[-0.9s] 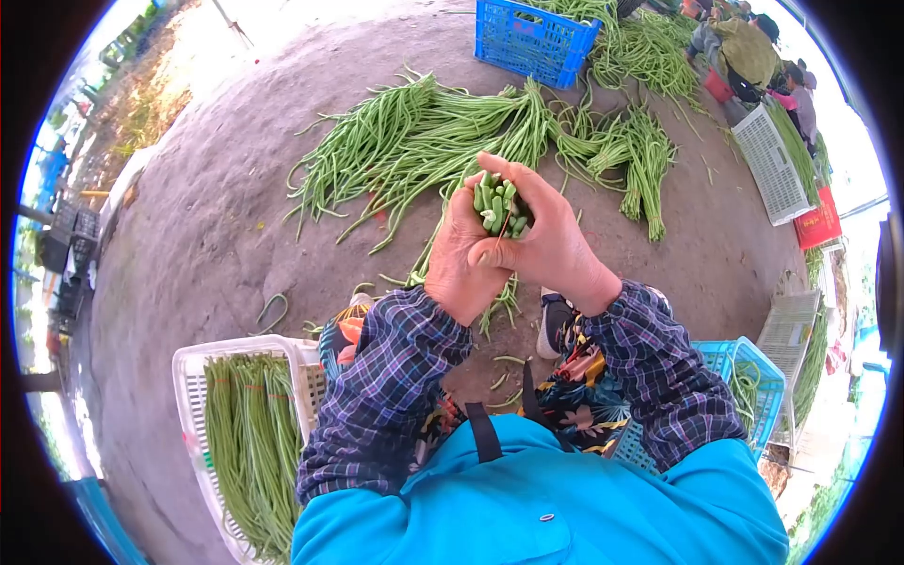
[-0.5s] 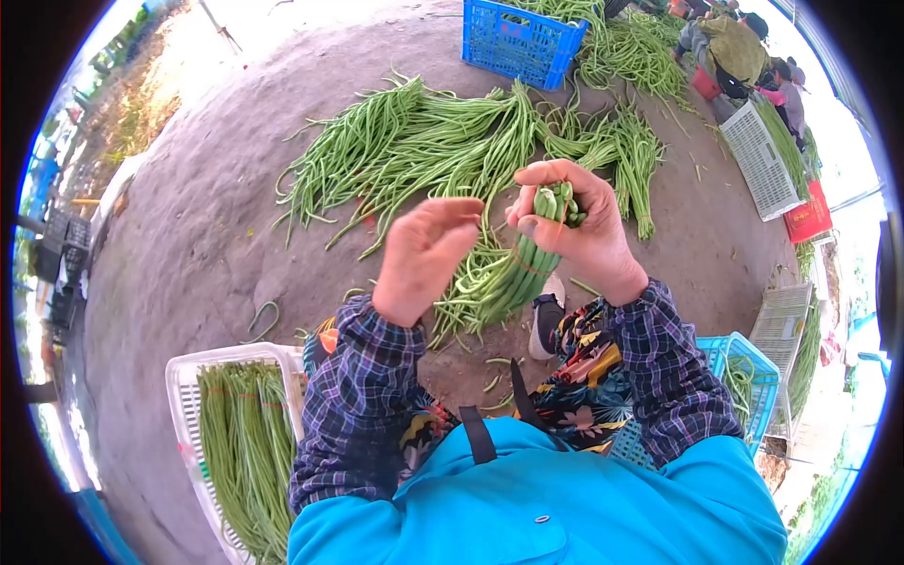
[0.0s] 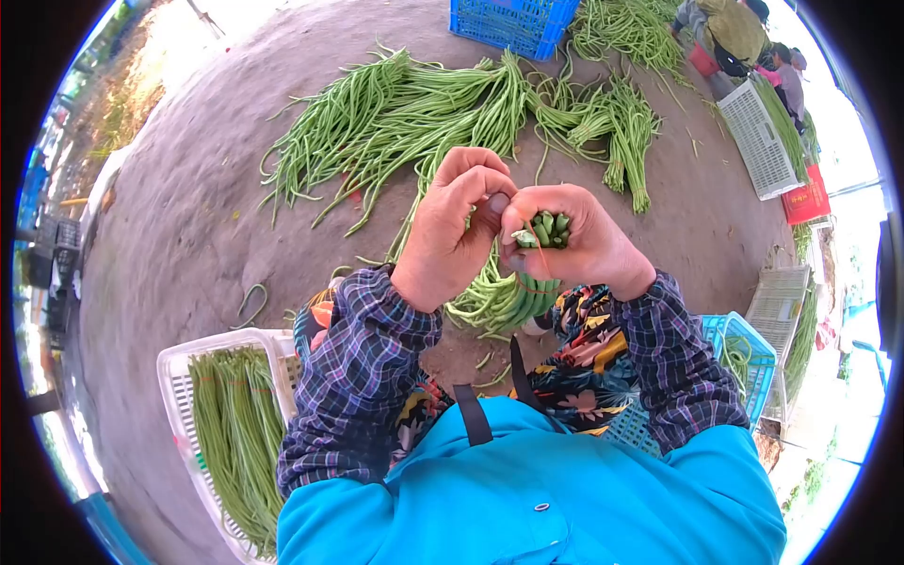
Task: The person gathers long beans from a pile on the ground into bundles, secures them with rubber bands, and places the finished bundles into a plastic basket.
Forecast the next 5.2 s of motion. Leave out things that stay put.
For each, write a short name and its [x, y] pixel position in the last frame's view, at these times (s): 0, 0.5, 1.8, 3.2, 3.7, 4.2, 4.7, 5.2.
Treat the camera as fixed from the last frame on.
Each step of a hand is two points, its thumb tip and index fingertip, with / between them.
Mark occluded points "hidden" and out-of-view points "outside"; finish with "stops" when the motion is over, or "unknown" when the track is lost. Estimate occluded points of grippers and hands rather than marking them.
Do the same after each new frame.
bundle of long green beans with red rubber band: [528, 280] [561, 268] [576, 230] [530, 276] [512, 291] [512, 271] [533, 223] [393, 159]
left hand: [501, 203]/[511, 200] [450, 188]/[477, 196] [572, 295]/[540, 179] [543, 318]/[547, 287] [476, 318]/[539, 300] [543, 303]/[536, 272] [556, 308]/[533, 231] [393, 168]/[431, 163]
right hand: [527, 260]/[514, 238] [573, 221]/[575, 204] [619, 176]/[627, 162] [554, 213]/[506, 190] [533, 302]/[470, 241] [547, 222]/[506, 193] [593, 189]/[516, 125] [432, 123]/[447, 68]

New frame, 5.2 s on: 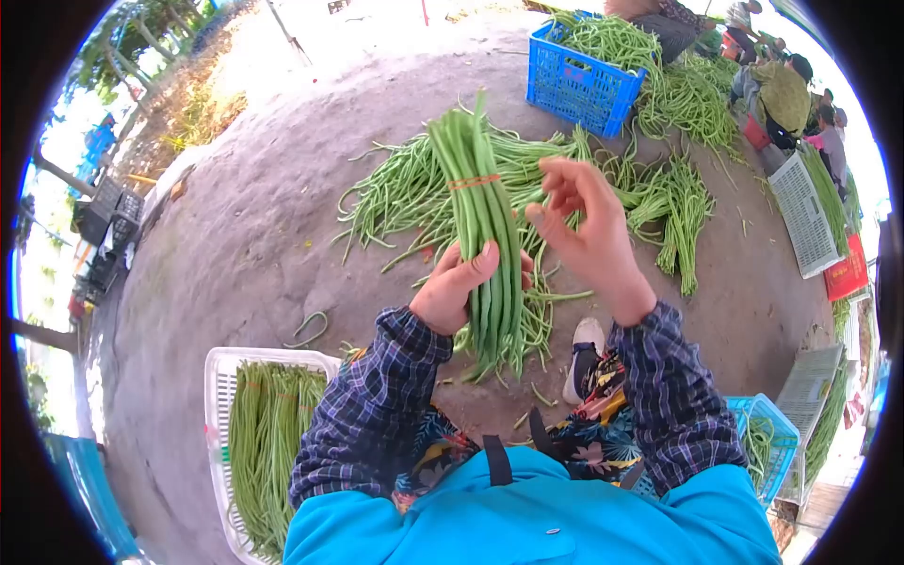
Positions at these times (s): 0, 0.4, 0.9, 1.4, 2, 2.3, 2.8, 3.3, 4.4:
bundle of long green beans with red rubber band: [489, 243] [460, 241] [448, 240] [473, 234] [472, 253] [477, 244] [479, 243] [474, 249] [469, 249]
left hand: [491, 253]/[516, 250] [454, 236]/[482, 227] [431, 222]/[469, 222] [477, 229]/[496, 219] [453, 220]/[489, 227] [450, 209]/[496, 211] [459, 219]/[487, 203] [460, 232]/[475, 209] [424, 209]/[475, 210]
right hand: [525, 221]/[540, 174] [493, 251]/[489, 214] [501, 264]/[472, 225] [493, 255]/[501, 228] [507, 274]/[489, 238] [501, 261]/[503, 227] [501, 249]/[505, 220] [499, 265]/[496, 230] [516, 263]/[496, 216]

